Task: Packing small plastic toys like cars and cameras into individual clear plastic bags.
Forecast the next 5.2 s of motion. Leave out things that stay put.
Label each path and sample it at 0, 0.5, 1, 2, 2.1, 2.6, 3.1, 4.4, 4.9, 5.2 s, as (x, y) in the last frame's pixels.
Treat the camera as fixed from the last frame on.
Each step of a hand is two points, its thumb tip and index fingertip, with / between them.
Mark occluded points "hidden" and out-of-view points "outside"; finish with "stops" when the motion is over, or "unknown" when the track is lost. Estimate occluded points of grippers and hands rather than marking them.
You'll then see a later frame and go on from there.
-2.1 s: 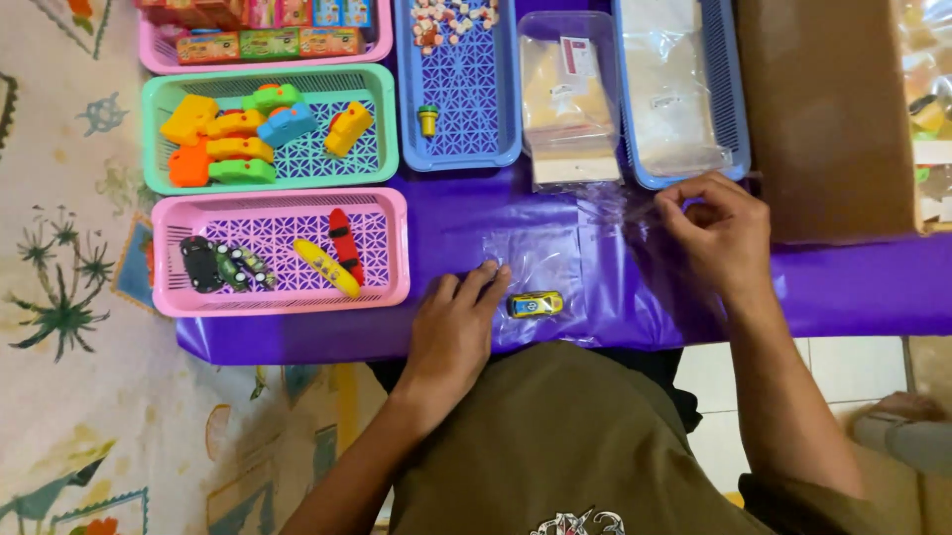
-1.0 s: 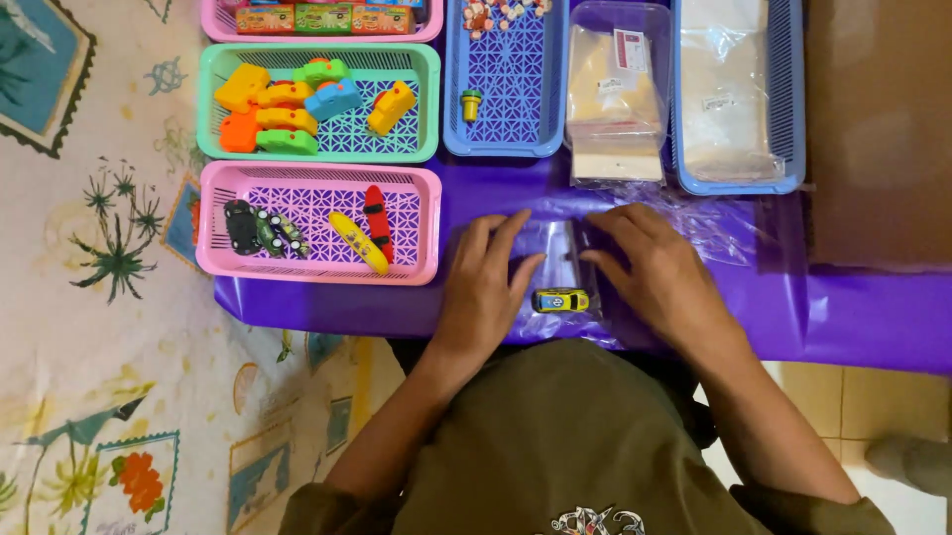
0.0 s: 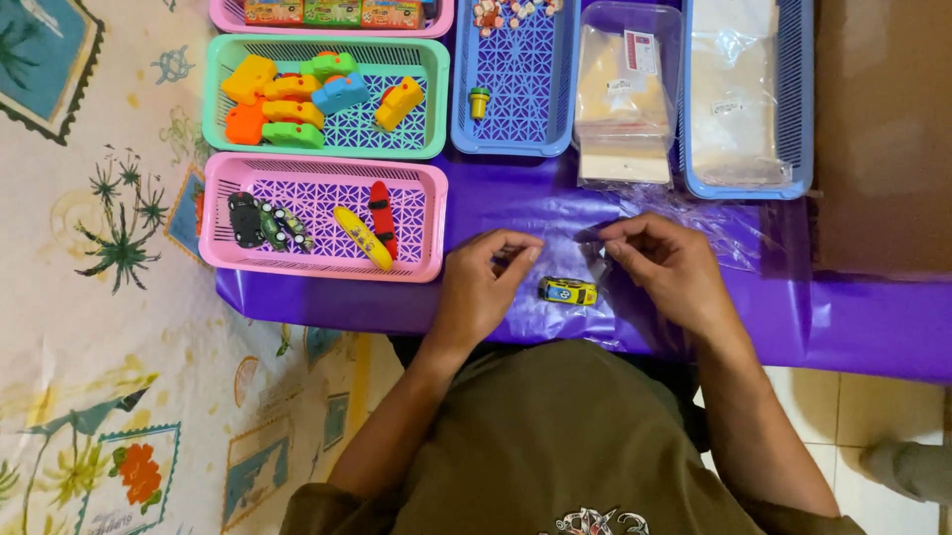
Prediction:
yellow toy car in clear plastic bag: (568, 290) (570, 285) (593, 283) (550, 299) (550, 296) stops
left hand: (539, 252)/(544, 240) (549, 245)/(545, 223) (568, 252)/(574, 248) (519, 256)/(518, 254) (519, 255)/(518, 254) (528, 253)/(520, 228) (528, 250)/(520, 221) (527, 237)/(522, 235) (523, 242)/(522, 248) (526, 243)/(521, 251)
right hand: (611, 250)/(607, 232) (612, 234)/(611, 224) (640, 272)/(648, 230) (585, 259)/(590, 252) (586, 252)/(589, 246) (591, 254)/(593, 243) (580, 250)/(585, 238) (585, 247)/(584, 233) (586, 245)/(582, 242) (591, 249)/(589, 251)

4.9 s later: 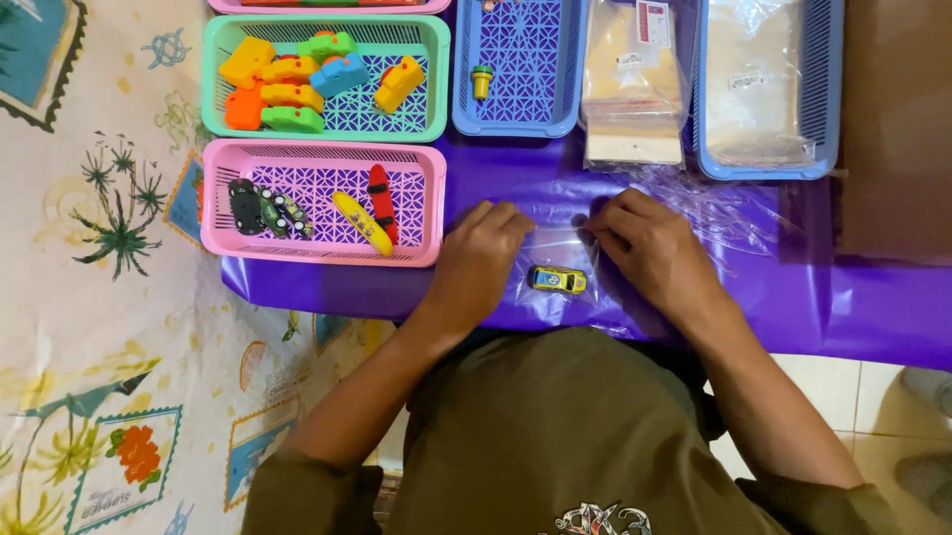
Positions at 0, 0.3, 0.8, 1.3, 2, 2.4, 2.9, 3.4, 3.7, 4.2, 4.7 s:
left hand: (526, 228)/(525, 235) (529, 229)/(524, 238) (526, 234)/(521, 243) (524, 232)/(517, 244) (522, 248)/(516, 251) (517, 257)/(516, 251) (507, 257)/(523, 241) (515, 262)/(534, 249) (530, 261)/(540, 251) (514, 269)/(529, 253) (522, 256)/(533, 219)
right hand: (592, 232)/(587, 228) (597, 236)/(595, 237) (589, 243)/(596, 249) (593, 250)/(595, 249) (594, 257)/(591, 251) (601, 264)/(594, 252) (612, 266)/(592, 239) (615, 256)/(596, 248) (583, 257)/(554, 251) (611, 251)/(588, 247) (574, 248)/(575, 225)

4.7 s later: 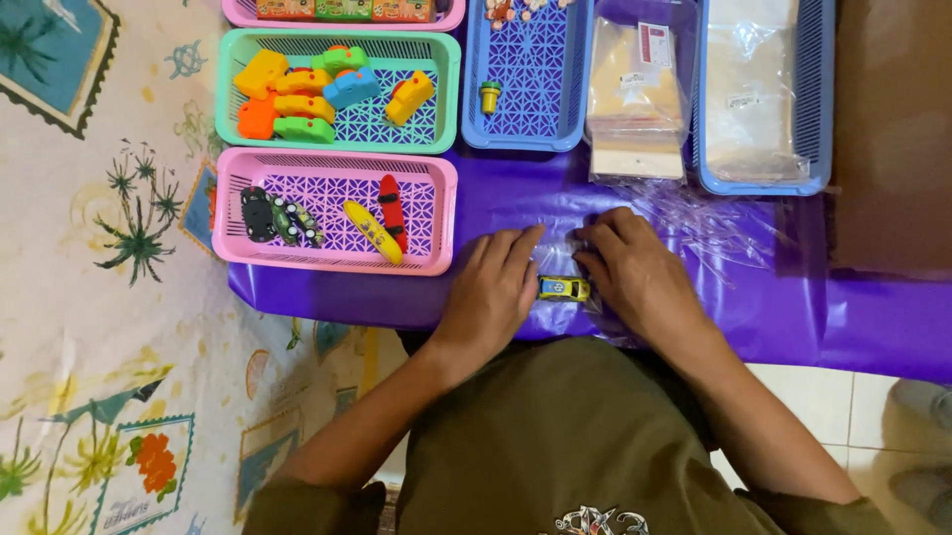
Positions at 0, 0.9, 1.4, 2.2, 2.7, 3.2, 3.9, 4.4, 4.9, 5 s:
yellow toy car in clear plastic bag: (562, 287) (588, 286) (592, 281) (608, 266) (643, 281) (644, 267) hidden hidden hidden hidden
left hand: (530, 264)/(541, 229) (580, 248)/(580, 220) (577, 249)/(582, 219) (595, 254)/(592, 226) (635, 293)/(625, 239) (620, 259)/(619, 222) (597, 247)/(602, 227) (602, 252)/(609, 234) (585, 248)/(593, 225) (583, 246)/(592, 226)
right hand: (579, 257)/(580, 235) (606, 258)/(605, 250) (627, 247)/(615, 254) (705, 258)/(694, 261) (668, 287)/(675, 257) (661, 276)/(674, 252) outside (768, 161)/(769, 140) (654, 131)/(641, 108) (656, 129)/(647, 105)

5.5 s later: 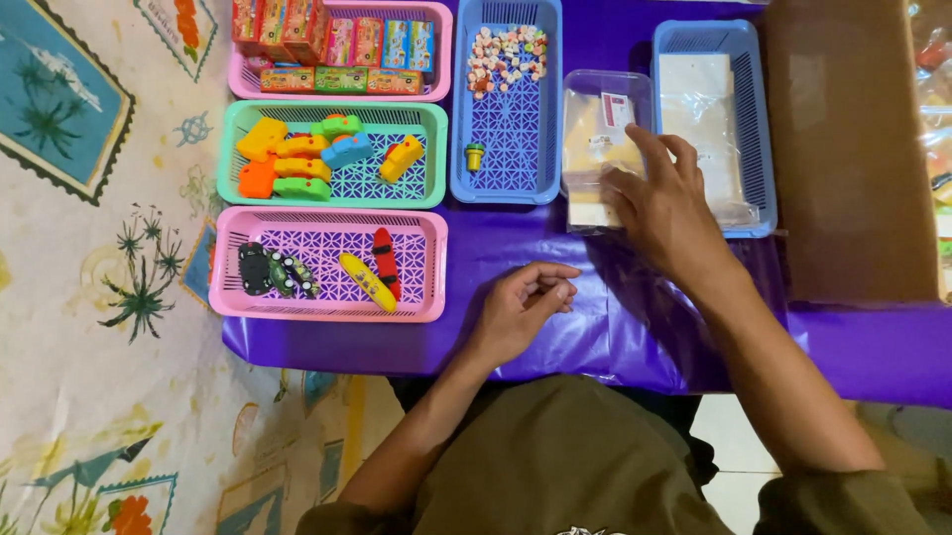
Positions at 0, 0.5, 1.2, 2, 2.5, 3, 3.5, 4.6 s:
empty clear plastic bag: hidden hidden (606, 195) (567, 308) (565, 308) (568, 306) (546, 304) (564, 321)
left hand: (564, 290)/(574, 272) (563, 289)/(573, 272) (564, 282)/(565, 262) (545, 303)/(532, 271) (551, 324)/(525, 258) (541, 311)/(526, 256) (526, 311)/(507, 248) (547, 324)/(553, 293)
right hand: (613, 195)/(607, 182) (608, 192)/(609, 187) (622, 203)/(622, 201) (591, 291)/(589, 280) (588, 302)/(585, 285) (608, 285)/(597, 298) (580, 314)/(592, 283) (641, 294)/(637, 281)

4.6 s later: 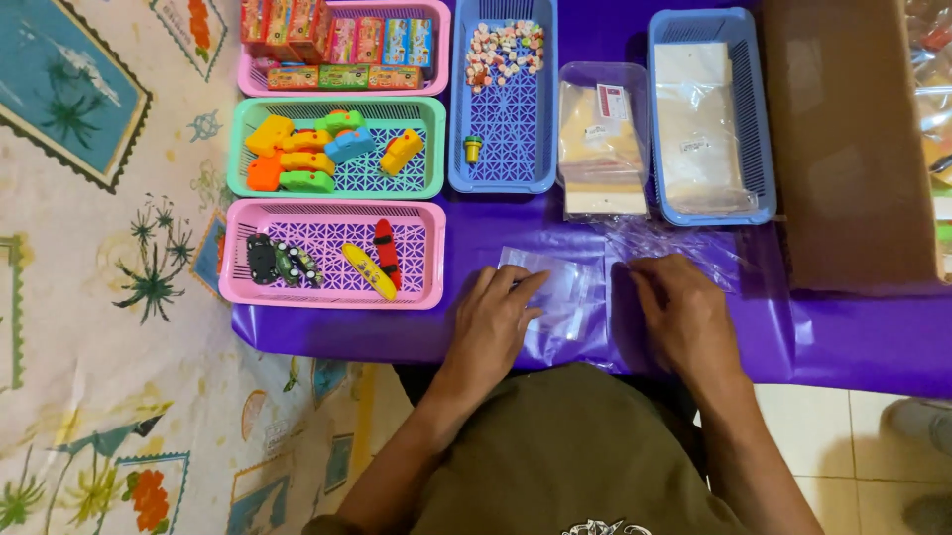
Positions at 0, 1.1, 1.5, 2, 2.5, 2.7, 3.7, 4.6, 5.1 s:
green toy camera with red lens: (302, 179) (302, 179) (311, 173) (373, 228) (486, 269) (493, 280) (525, 284) (545, 283) (550, 283)
left hand: (540, 307)/(546, 277) (297, 217)/(272, 188) (302, 199)/(278, 172) (405, 257)/(358, 198) (497, 307)/(479, 227) (503, 321)/(485, 241) (535, 330)/(510, 258) (547, 307)/(537, 240) (544, 303)/(541, 242)
right hand: (634, 277)/(630, 266) (318, 176)/(311, 168) (329, 170)/(323, 159) (403, 224)/(395, 223) (502, 297)/(513, 247) (497, 297)/(502, 253) (534, 302)/(549, 254) (545, 308)/(566, 260) (542, 307)/(569, 264)

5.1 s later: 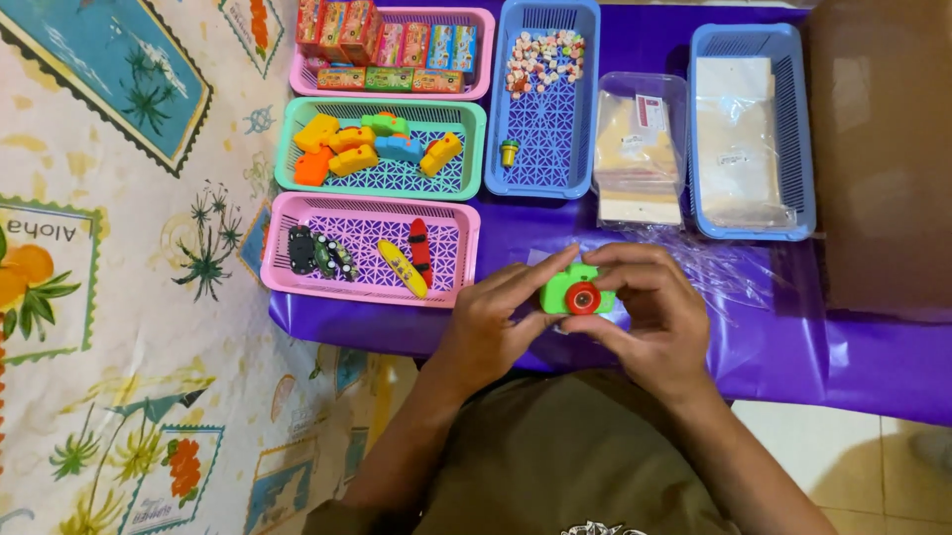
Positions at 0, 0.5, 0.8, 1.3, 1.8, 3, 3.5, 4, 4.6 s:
green toy camera with red lens: (577, 293) (581, 295) (581, 289) (590, 289) (594, 290) (590, 293) (594, 295) stops
left hand: (570, 312)/(570, 251) (570, 312)/(571, 255) (574, 310)/(569, 247) (582, 312)/(582, 244) (581, 314)/(582, 244) (580, 318)/(583, 252) (589, 319)/(586, 253) stops
right hand: (568, 316)/(597, 274) (572, 318)/(605, 280) (581, 305)/(593, 257) (596, 311)/(603, 273) (590, 310)/(618, 278) (592, 309)/(602, 273) (590, 314)/(615, 279) (589, 313)/(621, 281) (589, 309)/(627, 288)

